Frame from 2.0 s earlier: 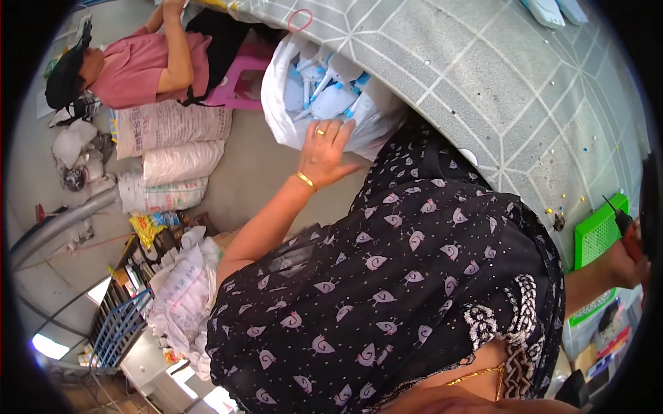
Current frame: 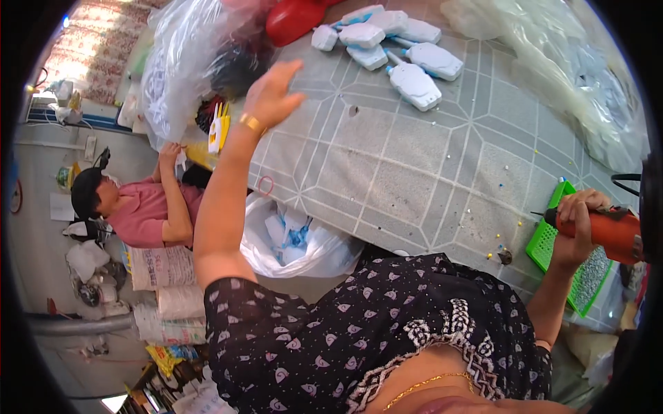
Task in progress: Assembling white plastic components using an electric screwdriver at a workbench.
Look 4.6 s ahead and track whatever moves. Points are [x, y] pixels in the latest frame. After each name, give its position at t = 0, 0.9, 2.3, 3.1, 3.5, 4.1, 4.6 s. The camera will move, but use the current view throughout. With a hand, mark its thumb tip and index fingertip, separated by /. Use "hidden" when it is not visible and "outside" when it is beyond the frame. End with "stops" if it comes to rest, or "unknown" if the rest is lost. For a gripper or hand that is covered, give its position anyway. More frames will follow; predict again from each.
orange electric screwdriver: [606, 230] [621, 270] [614, 265] [610, 266] [611, 262] stops
white and blue toy walkie-talkie: [324, 38] hidden [497, 193] [503, 192] [495, 190] stops
left hand: [299, 94]/[302, 68] [354, 141]/[372, 113] [489, 214]/[505, 172] [497, 212]/[509, 172] [495, 221]/[507, 166] [501, 208]/[513, 173] [498, 206]/[510, 168]
right hand: [579, 205]/[588, 203] [613, 248]/[618, 248] [614, 236]/[620, 242] [613, 248]/[616, 245] [618, 278]/[626, 261] [612, 250]/[618, 241] [614, 250]/[616, 244]

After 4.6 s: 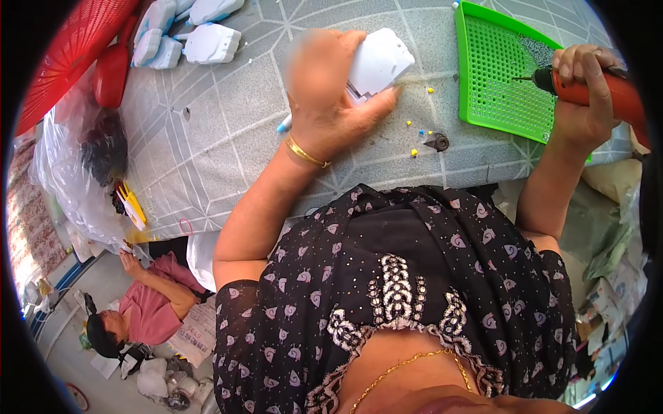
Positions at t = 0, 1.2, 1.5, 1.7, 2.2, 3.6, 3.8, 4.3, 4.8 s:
white and blue toy walkie-talkie: [370, 68] [366, 69] [369, 69] [364, 70] [363, 71] [351, 70] [354, 73] [357, 76] [360, 71]
left hand: [386, 90]/[363, 38] [386, 92]/[356, 41] [388, 92]/[355, 33] [384, 90]/[353, 36] [381, 89]/[353, 43] [383, 91]/[340, 38] [384, 95]/[345, 40] [375, 86]/[360, 44] [375, 88]/[356, 47]
right hand: [592, 67]/[592, 59] [451, 66]/[446, 5] [384, 80]/[376, 28] [379, 79]/[369, 27] [388, 76]/[363, 30] [379, 55]/[358, 27] [380, 61]/[361, 36] [380, 61]/[372, 37] unknown

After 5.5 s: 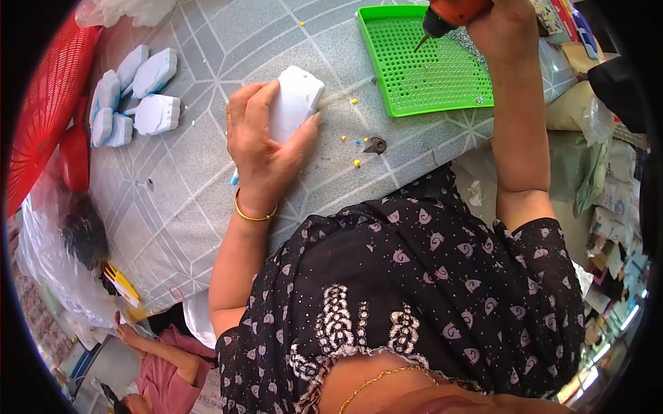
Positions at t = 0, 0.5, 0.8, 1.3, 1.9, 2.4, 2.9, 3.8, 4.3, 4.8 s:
orange electric screwdriver: [458, 10] [486, 19] [503, 19] [495, 11] [492, 11] [474, 4] [352, 16] [348, 29] hidden hidden
white and blue toy walkie-talkie: [291, 106] [290, 106] [291, 106] hidden hidden [294, 105] [295, 104] [304, 102] [291, 108] hidden
right hand: outside outside outside outside [429, 1]/outside outside outside outside unknown

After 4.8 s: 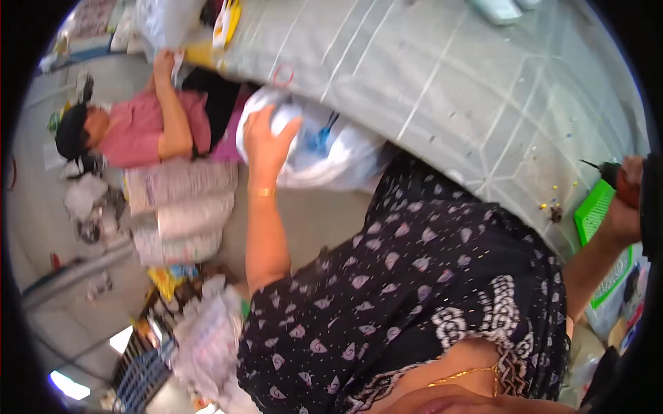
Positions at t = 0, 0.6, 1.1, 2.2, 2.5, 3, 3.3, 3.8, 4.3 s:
orange electric screwdriver: hidden hidden hidden [638, 269] [642, 253] [639, 209] [638, 203] [628, 193] [641, 216]
white and blue toy walkie-talkie: [497, 10] outside [552, 113] [565, 146] [561, 149] [560, 151] [560, 151] [561, 158] [561, 160]
left hand: [295, 119]/[272, 107] outside [514, 116]/[529, 80] [544, 157]/[567, 119] [547, 165]/[570, 131] [548, 168]/[571, 132] [548, 166]/[571, 133] [550, 168]/[571, 134] [546, 172]/[571, 138]

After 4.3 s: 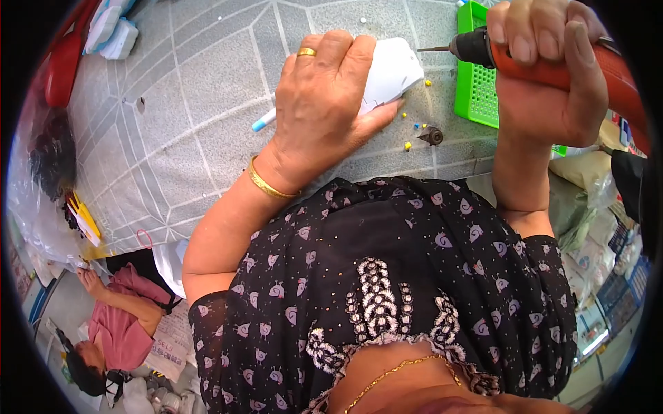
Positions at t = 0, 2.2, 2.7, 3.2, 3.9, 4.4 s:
orange electric screwdriver: [559, 64] hidden [555, 50] [606, 99] [596, 110] [595, 110]
white and blue toy walkie-talkie: [385, 75] [170, 258] hidden hidden hidden hidden
white and blue toy walkie-talkie: [102, 29] [102, 29] [102, 29] [100, 35] [257, 62] [335, 63]
left hand: [382, 103]/[371, 43] [189, 260]/[153, 253] [96, 155]/[79, 134] [95, 62]/[99, 30] [246, 101]/[228, 42] [333, 104]/[309, 40]

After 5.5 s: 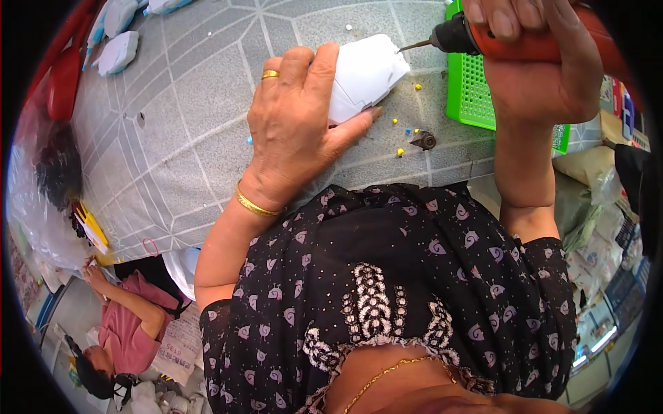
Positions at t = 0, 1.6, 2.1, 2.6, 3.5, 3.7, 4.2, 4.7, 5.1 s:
orange electric screwdriver: [539, 36] hidden [540, 53] [548, 43] [605, 88] [601, 91] [595, 111] [595, 109] [603, 109]
white and blue toy walkie-talkie: [363, 79] [152, 234] [193, 264] hidden hidden hidden hidden hidden hidden
white and blue toy walkie-talkie: [118, 53] [118, 53] [118, 53] [118, 53] [168, 55] [252, 75] [319, 89] [333, 86] [343, 88]
left hand: [360, 113]/[338, 48] [178, 235]/[141, 209] [216, 257]/[181, 260] [218, 227]/[200, 215] [174, 78]/[145, 62] [260, 106]/[213, 77] [323, 120]/[282, 81] [334, 116]/[295, 66] [345, 116]/[312, 61]

